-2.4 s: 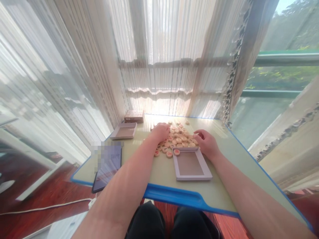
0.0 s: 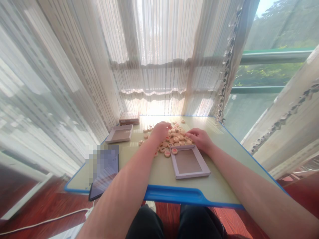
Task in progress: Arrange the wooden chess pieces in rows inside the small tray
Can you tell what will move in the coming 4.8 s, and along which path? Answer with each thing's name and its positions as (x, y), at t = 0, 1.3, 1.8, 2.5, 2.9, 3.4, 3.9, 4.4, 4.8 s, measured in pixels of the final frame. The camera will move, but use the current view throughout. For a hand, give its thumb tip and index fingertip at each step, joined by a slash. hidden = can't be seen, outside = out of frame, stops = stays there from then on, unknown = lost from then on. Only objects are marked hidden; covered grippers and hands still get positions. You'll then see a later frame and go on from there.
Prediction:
round wooden chess piece with red character: hidden (183, 130) (183, 130) (181, 133) (181, 132) (182, 134) (181, 133) (182, 139) (174, 149)
left hand: (168, 127)/(171, 125) (184, 132)/(182, 130) (183, 134)/(183, 130) (183, 136)/(183, 133) (182, 136)/(182, 132) (181, 137)/(182, 132) (181, 136)/(182, 134) (168, 136)/(165, 141) (170, 145)/(170, 146)
right hand: (186, 134)/(186, 136) (184, 133)/(183, 129) (184, 134)/(182, 130) (183, 135)/(182, 132) (182, 136)/(182, 132) (182, 137)/(182, 134) (182, 137)/(183, 135) (181, 142)/(181, 140) (177, 151)/(178, 148)

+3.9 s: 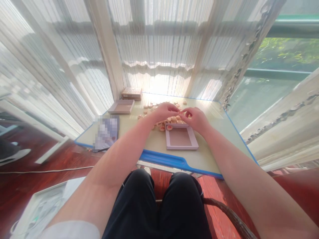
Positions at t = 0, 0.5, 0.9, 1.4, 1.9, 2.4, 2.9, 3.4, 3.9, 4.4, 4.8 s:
round wooden chess piece with red character: (180, 112) (179, 118) (170, 126) stops
left hand: (179, 115)/(180, 113) (166, 114)/(163, 118) (167, 122)/(167, 123) (167, 123)/(166, 126) (167, 122)/(164, 126) (166, 123)/(166, 126) (166, 123)/(167, 125) (167, 122)/(167, 125) (166, 119)/(167, 123) (167, 111)/(170, 108) (172, 109)/(177, 108)
right hand: (180, 116)/(181, 115) (178, 121)/(179, 119) (172, 128)/(174, 126) (171, 128)/(171, 126) (171, 129)/(171, 126) (178, 124)/(176, 124) (173, 127)/(173, 126) (171, 127)/(172, 126) (180, 116)/(178, 116) (184, 112)/(182, 111) (188, 109)/(185, 113)

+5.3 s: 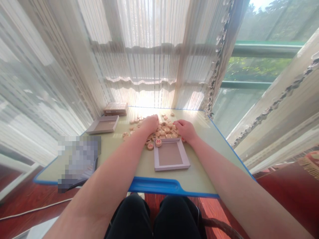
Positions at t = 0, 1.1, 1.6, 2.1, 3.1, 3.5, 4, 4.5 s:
left hand: (158, 120)/(158, 121) (172, 122)/(169, 119) stops
right hand: (175, 122)/(174, 127) (173, 125)/(171, 120) stops

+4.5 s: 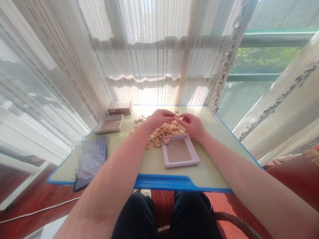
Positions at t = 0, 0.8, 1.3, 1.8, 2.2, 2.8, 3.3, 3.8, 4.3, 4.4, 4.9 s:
round wooden chess piece with red character: (177, 118) (176, 118) (176, 118) (176, 119) (176, 119) (177, 119) (176, 120) (173, 122) (170, 129) (169, 131) (168, 144)
left hand: (177, 119)/(177, 116) (176, 120)/(176, 117) (176, 120)/(176, 117) (176, 120)/(175, 117) (176, 121)/(175, 118) (176, 120)/(175, 118) (176, 118)/(174, 117) (174, 126)/(174, 123) (171, 134)/(170, 129) (168, 136)/(167, 131) (161, 139)/(161, 136)
right hand: (177, 120)/(179, 118) (177, 120)/(178, 119) (177, 120)/(178, 119) (177, 121)/(178, 119) (177, 121)/(178, 119) (177, 120)/(178, 119) (177, 122)/(178, 121) (176, 125)/(176, 124) (172, 133)/(173, 131) (172, 136)/(173, 133) (169, 148)/(171, 145)

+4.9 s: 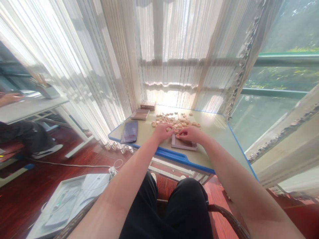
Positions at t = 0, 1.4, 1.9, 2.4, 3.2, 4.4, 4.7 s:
left hand: (173, 131)/(173, 129) (166, 129)/(170, 128) unknown
right hand: (177, 137)/(180, 137) (179, 137)/(179, 136) (188, 125)/(187, 125) (188, 123)/(188, 124) (185, 128)/(184, 128) (185, 131)/(184, 132) (186, 130)/(185, 131)

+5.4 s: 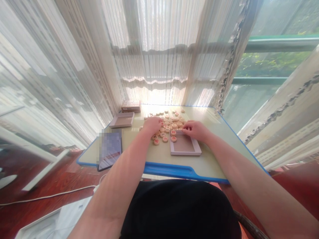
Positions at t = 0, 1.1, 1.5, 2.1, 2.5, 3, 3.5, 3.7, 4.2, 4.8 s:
left hand: (161, 123)/(163, 124) (166, 118)/(163, 119) (171, 122)/(169, 120) (161, 122)/(158, 123) (161, 123)/(158, 123) (174, 124)/(175, 127) (168, 124)/(167, 124) (168, 122)/(168, 122) (159, 123)/(160, 123) (158, 123)/(156, 120)
right hand: (182, 130)/(183, 132) (182, 130)/(183, 132) (183, 129)/(183, 131) (183, 129)/(183, 131) (183, 130)/(182, 131) (181, 126)/(178, 125) (185, 126)/(185, 126) (186, 123)/(185, 123) stops

